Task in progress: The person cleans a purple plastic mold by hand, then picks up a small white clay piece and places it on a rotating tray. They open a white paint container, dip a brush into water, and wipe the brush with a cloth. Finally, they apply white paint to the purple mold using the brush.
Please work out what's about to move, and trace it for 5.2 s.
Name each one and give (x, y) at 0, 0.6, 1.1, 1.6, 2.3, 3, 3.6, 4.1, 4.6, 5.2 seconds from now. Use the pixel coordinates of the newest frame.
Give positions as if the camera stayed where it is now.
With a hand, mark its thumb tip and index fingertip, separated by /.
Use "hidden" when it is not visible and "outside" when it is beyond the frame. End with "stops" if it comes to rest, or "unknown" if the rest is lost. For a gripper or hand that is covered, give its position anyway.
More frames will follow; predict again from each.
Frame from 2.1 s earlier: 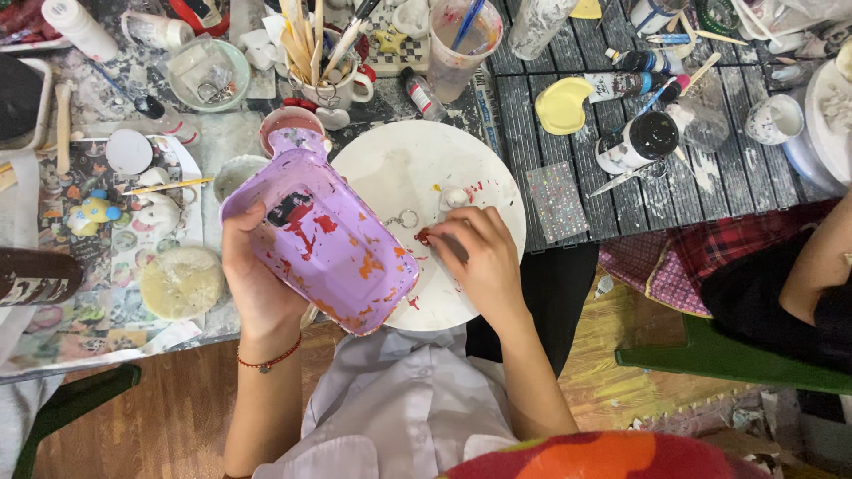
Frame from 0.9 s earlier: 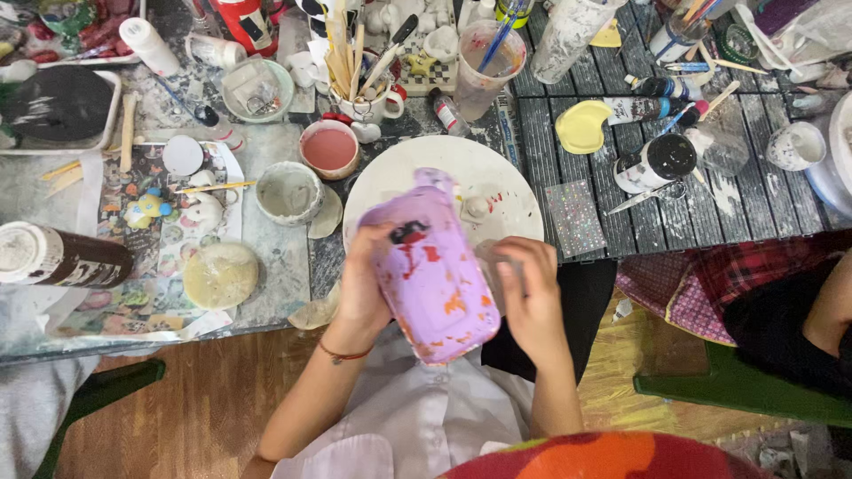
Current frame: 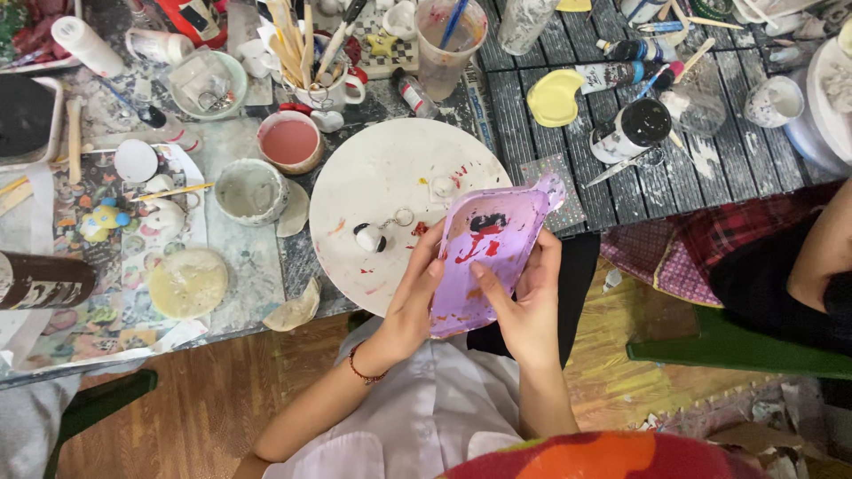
purple plastic mold: (485, 259) (500, 257) (507, 248) (509, 247) (510, 241) (511, 237) (507, 240) (504, 243) (501, 256) (502, 263)
left hand: (441, 269)/(448, 221) (465, 279)/(465, 237) (460, 298)/(473, 234) (465, 296)/(479, 232) (466, 292)/(480, 232) (469, 294)/(485, 233) (467, 298)/(479, 235) (464, 296)/(473, 234) (457, 292)/(465, 234) (458, 296)/(470, 240)
right hand: (477, 268)/(519, 226) (488, 268)/(589, 234) (478, 268)/(547, 250) (485, 266)/(540, 269) (486, 257)/(519, 264) (491, 260)/(510, 252) (496, 254)/(510, 248) (493, 256)/(504, 250) (511, 253)/(523, 248) (503, 251)/(518, 243)

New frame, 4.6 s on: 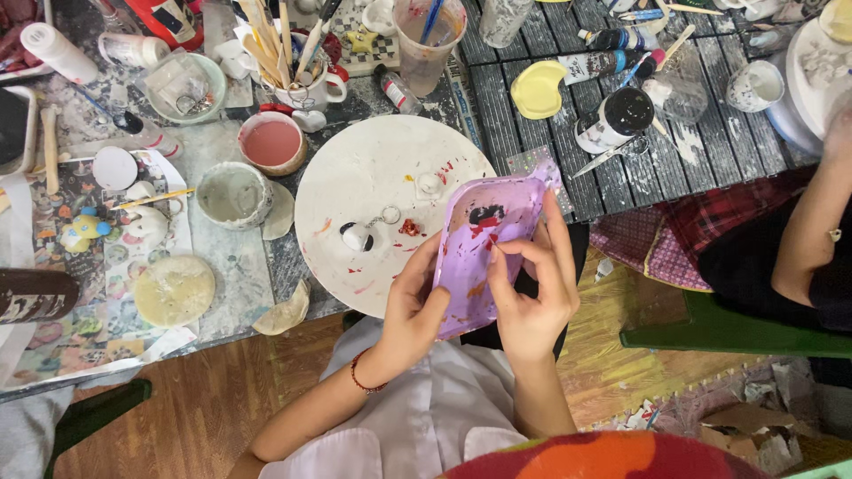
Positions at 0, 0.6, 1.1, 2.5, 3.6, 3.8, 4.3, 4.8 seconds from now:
purple plastic mold: (485, 253) (486, 259) (496, 266) (501, 272) stops
left hand: (443, 290)/(449, 232) (445, 295)/(454, 238) (452, 303)/(462, 247) (449, 304)/(463, 256) stops
right hand: (494, 250)/(506, 244) (486, 248)/(499, 240) (490, 256)/(520, 212) (495, 267)/(512, 243) (495, 262)/(509, 240) (500, 261)/(511, 237) (499, 264)/(508, 243) (497, 263)/(509, 244)

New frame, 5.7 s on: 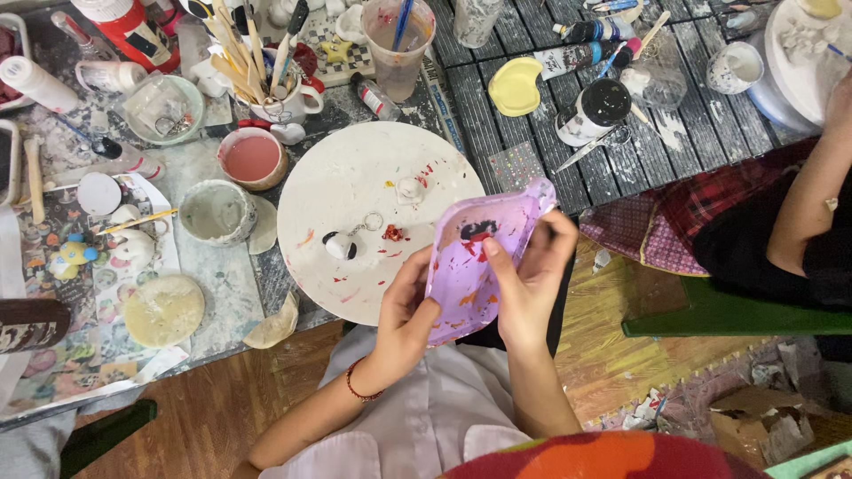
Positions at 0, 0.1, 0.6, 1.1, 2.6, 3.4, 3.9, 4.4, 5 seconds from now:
left hand: (436, 298)/(445, 248) (433, 292)/(437, 242) stops
right hand: (488, 243)/(536, 211) (499, 244)/(557, 218) (466, 242)/(497, 200) (461, 236)/(471, 189) (470, 237)/(484, 227) (474, 229)/(487, 224) (468, 237)/(475, 225) stops

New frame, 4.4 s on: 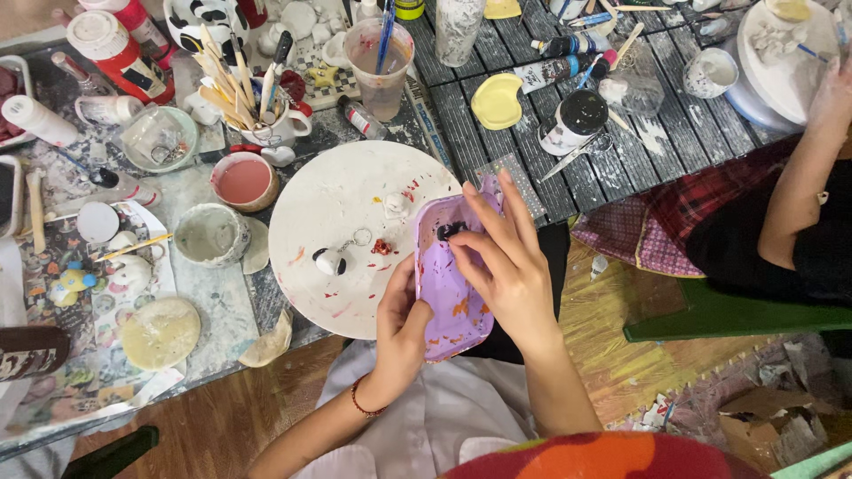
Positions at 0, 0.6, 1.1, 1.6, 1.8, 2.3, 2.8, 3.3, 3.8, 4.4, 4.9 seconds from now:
purple plastic mold: (457, 274) (453, 270) (456, 272) (456, 277) (445, 278) (434, 280) (373, 262) (283, 270) (338, 272) (405, 284) (414, 288)
left hand: (427, 305)/(423, 251) (427, 305)/(421, 254) (430, 305)/(423, 255) (424, 306)/(420, 255) (410, 305)/(410, 254) (401, 317)/(393, 264) (346, 305)/(326, 260) (258, 307)/(243, 252) (308, 312)/(294, 259) (369, 323)/(368, 275) (372, 331)/(373, 282)
right hand: (455, 247)/(460, 241) (449, 248)/(457, 240) (453, 243)/(462, 241) (472, 250)/(480, 245) (502, 250)/(511, 247) (447, 276)/(473, 267) (467, 257)/(489, 246) (393, 261)/(395, 253) (395, 284)/(395, 241) (420, 283)/(425, 249) (434, 290)/(432, 264)

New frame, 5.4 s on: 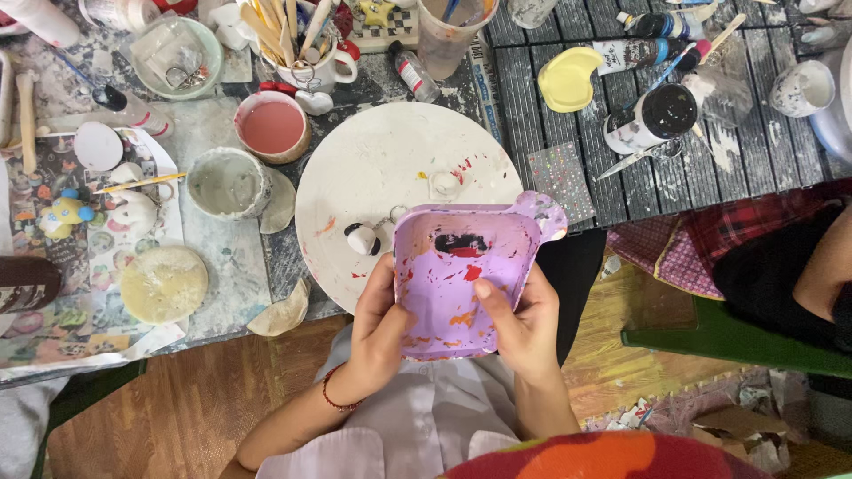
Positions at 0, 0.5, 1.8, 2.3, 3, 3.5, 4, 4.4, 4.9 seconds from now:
purple plastic mold: (462, 279) (468, 271) (472, 257) (476, 255) (478, 253) (477, 252) (477, 246) (493, 241) (502, 240)
left hand: (405, 311)/(422, 264) (413, 300)/(430, 254) (453, 315)/(453, 308) (455, 313)/(458, 297) (458, 315)/(462, 300) (449, 306)/(439, 270) (444, 297)/(439, 246) (456, 303)/(456, 249) (469, 302)/(467, 251)
right hand: (482, 285)/(485, 255) (482, 275)/(488, 242) (484, 266)/(498, 227) (484, 269)/(503, 213) (488, 266)/(508, 215) (487, 265)/(503, 217) (499, 249)/(557, 230) (500, 258)/(513, 249) (507, 257)/(518, 252)

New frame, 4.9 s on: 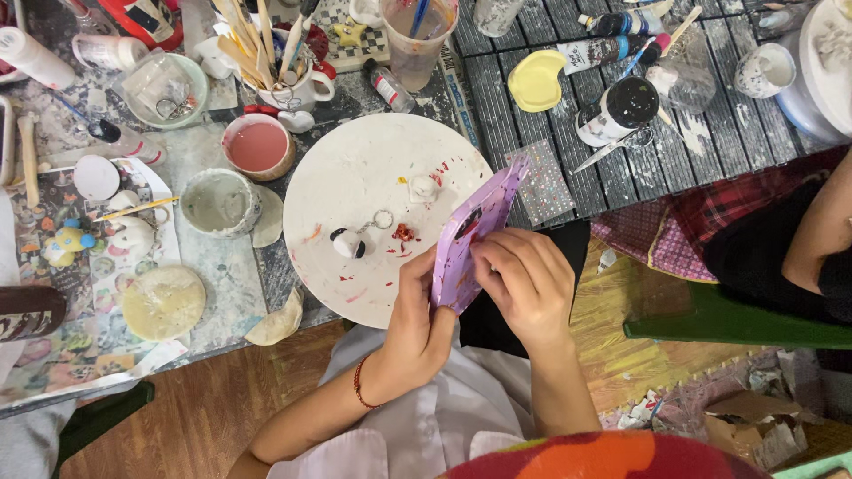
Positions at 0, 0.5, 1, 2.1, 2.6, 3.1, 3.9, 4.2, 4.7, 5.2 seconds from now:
purple plastic mold: (474, 237) (470, 240) (475, 240) (445, 254) (293, 258) (304, 258) (299, 261) (300, 260) (333, 254) (396, 266)
clump of dried red paint scraps: (402, 233) (402, 233) (402, 233) (402, 233) (402, 233) (402, 233) (395, 233) (391, 233) (400, 225) (477, 225)
left hand: (448, 298)/(440, 248) (433, 301)/(431, 245) (444, 302)/(438, 253) (404, 292)/(404, 239) (267, 297)/(256, 238) (275, 292)/(265, 238) (272, 293)/(264, 238) (272, 293)/(263, 236) (302, 288)/(294, 230) (383, 301)/(354, 229)
right hand: (478, 251)/(485, 245) (473, 251)/(485, 242) (480, 248)/(489, 243) (494, 254)/(517, 256) (423, 239)/(437, 238) (399, 237)/(400, 222) (390, 243)/(393, 238) (385, 244)/(387, 234) (401, 239)/(393, 225) (463, 230)/(470, 222)

